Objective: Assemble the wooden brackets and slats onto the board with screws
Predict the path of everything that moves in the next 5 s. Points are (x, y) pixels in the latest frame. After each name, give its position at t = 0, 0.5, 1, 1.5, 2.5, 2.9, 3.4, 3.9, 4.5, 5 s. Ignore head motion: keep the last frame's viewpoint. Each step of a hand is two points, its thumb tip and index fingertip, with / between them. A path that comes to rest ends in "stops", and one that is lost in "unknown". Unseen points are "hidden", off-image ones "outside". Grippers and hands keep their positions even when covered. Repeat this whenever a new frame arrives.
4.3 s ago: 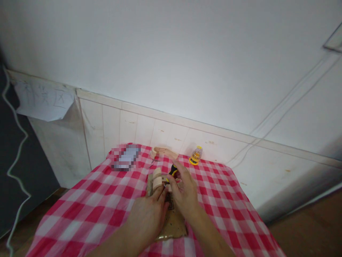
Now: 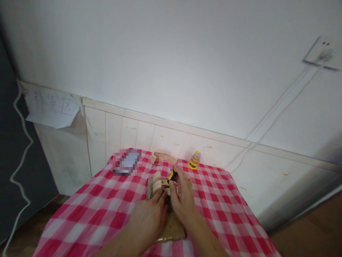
yellow and black screwdriver: (172, 177) (174, 175) (170, 178) (190, 166) (196, 205) (213, 201) (200, 182) (198, 181) (195, 184) (194, 184)
brown board with two wooden brackets: (167, 208) (168, 208) (167, 208) (167, 207) (168, 203) (159, 196) (165, 202) (167, 202) stops
left hand: (164, 202)/(168, 190) (163, 203)/(167, 192) (163, 202)/(168, 191) (165, 209)/(169, 207) (163, 194)/(155, 198) (159, 181)/(162, 182) (168, 183)/(169, 186) (168, 213)/(164, 202) (168, 194)/(176, 193) (169, 195)/(177, 196)
right hand: (173, 181)/(173, 166) (172, 178)/(175, 165) (172, 181)/(172, 167) (188, 166)/(198, 157) (200, 201)/(189, 188) (214, 199)/(206, 186) (199, 181)/(200, 167) (198, 184)/(202, 170) (196, 186)/(200, 173) (195, 187)/(198, 174)

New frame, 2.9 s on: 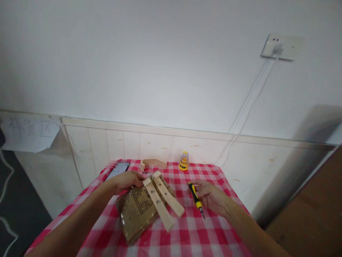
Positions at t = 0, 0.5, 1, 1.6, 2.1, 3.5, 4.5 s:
yellow and black screwdriver: (197, 199) (183, 183) (180, 182) (180, 185) stops
brown board with two wooden brackets: (145, 203) (154, 208) stops
left hand: (144, 188)/(149, 189) (155, 188)/(158, 191) (155, 219)/(151, 209) (156, 200)/(164, 197) (157, 201)/(165, 200) (158, 202)/(168, 192) (158, 197)/(165, 197)
right hand: (197, 196)/(190, 186) (182, 181)/(182, 167) (181, 185)/(183, 171) (181, 187)/(183, 174) stops

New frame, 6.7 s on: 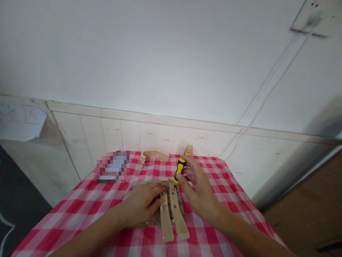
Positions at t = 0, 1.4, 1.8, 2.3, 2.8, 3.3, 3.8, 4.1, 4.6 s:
yellow and black screwdriver: (179, 171) (169, 178) (168, 178) (170, 178) (169, 177) (169, 177) (169, 179) (169, 179) (171, 185)
left hand: (162, 200)/(171, 193) (162, 194)/(163, 200) (162, 194)/(165, 197) (162, 193)/(168, 193) (162, 192)/(165, 198) (162, 192)/(164, 198) (163, 192)/(165, 197) (163, 192)/(165, 197) (164, 200)/(168, 194)
right hand: (179, 173)/(180, 157) (169, 182)/(170, 168) (169, 182)/(166, 167) (172, 181)/(171, 165) (169, 181)/(170, 166) (169, 179)/(170, 165) (171, 182)/(170, 169) (171, 182)/(173, 169) (173, 188)/(174, 173)

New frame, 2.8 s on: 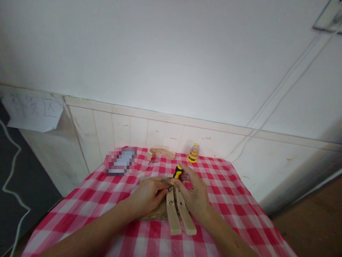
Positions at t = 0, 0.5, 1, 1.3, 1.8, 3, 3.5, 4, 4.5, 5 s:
yellow and black screwdriver: (177, 174) (176, 174) (176, 176) (176, 176) (179, 182) (180, 184) (178, 185) (187, 177) (182, 177) (181, 177)
left hand: (168, 189)/(171, 195) (168, 189)/(170, 195) (169, 189)/(171, 194) (169, 189)/(171, 194) (171, 197)/(174, 191) stops
right hand: (176, 178)/(178, 163) (176, 177)/(178, 163) (178, 180)/(178, 166) (179, 179)/(181, 167) (180, 185)/(182, 170) (177, 186)/(181, 174) (178, 188)/(177, 175) (187, 176)/(191, 164) (182, 178)/(186, 163) (181, 179)/(184, 164)

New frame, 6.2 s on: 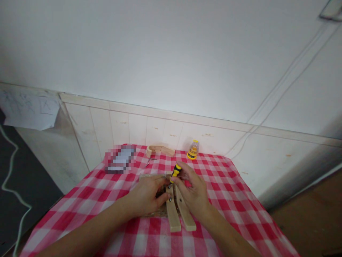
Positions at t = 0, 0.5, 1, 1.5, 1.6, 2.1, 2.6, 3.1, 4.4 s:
yellow and black screwdriver: (175, 173) (180, 179) (180, 180) (177, 180) (177, 181) (181, 184) stops
left hand: (169, 193)/(168, 192) (169, 194)/(169, 190) (169, 193)/(170, 190) (169, 193)/(169, 189) (169, 193)/(169, 190) (170, 193)/(169, 189) (164, 202)/(171, 190) stops
right hand: (175, 176)/(175, 162) (178, 181)/(182, 166) (179, 183)/(182, 168) (175, 183)/(175, 168) (174, 184)/(174, 170) (178, 186)/(181, 173) (183, 188)/(182, 173) (181, 188)/(179, 175) (179, 187)/(183, 175)

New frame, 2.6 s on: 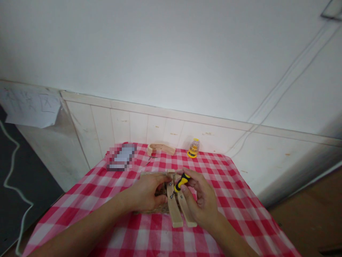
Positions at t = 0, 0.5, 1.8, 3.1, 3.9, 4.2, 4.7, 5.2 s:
left hand: (166, 199)/(172, 187) (168, 199)/(172, 186) (168, 199)/(171, 186) (167, 198)/(172, 185) (171, 192)/(170, 186) (171, 193)/(169, 189) (170, 195)/(171, 201) (169, 196)/(171, 202)

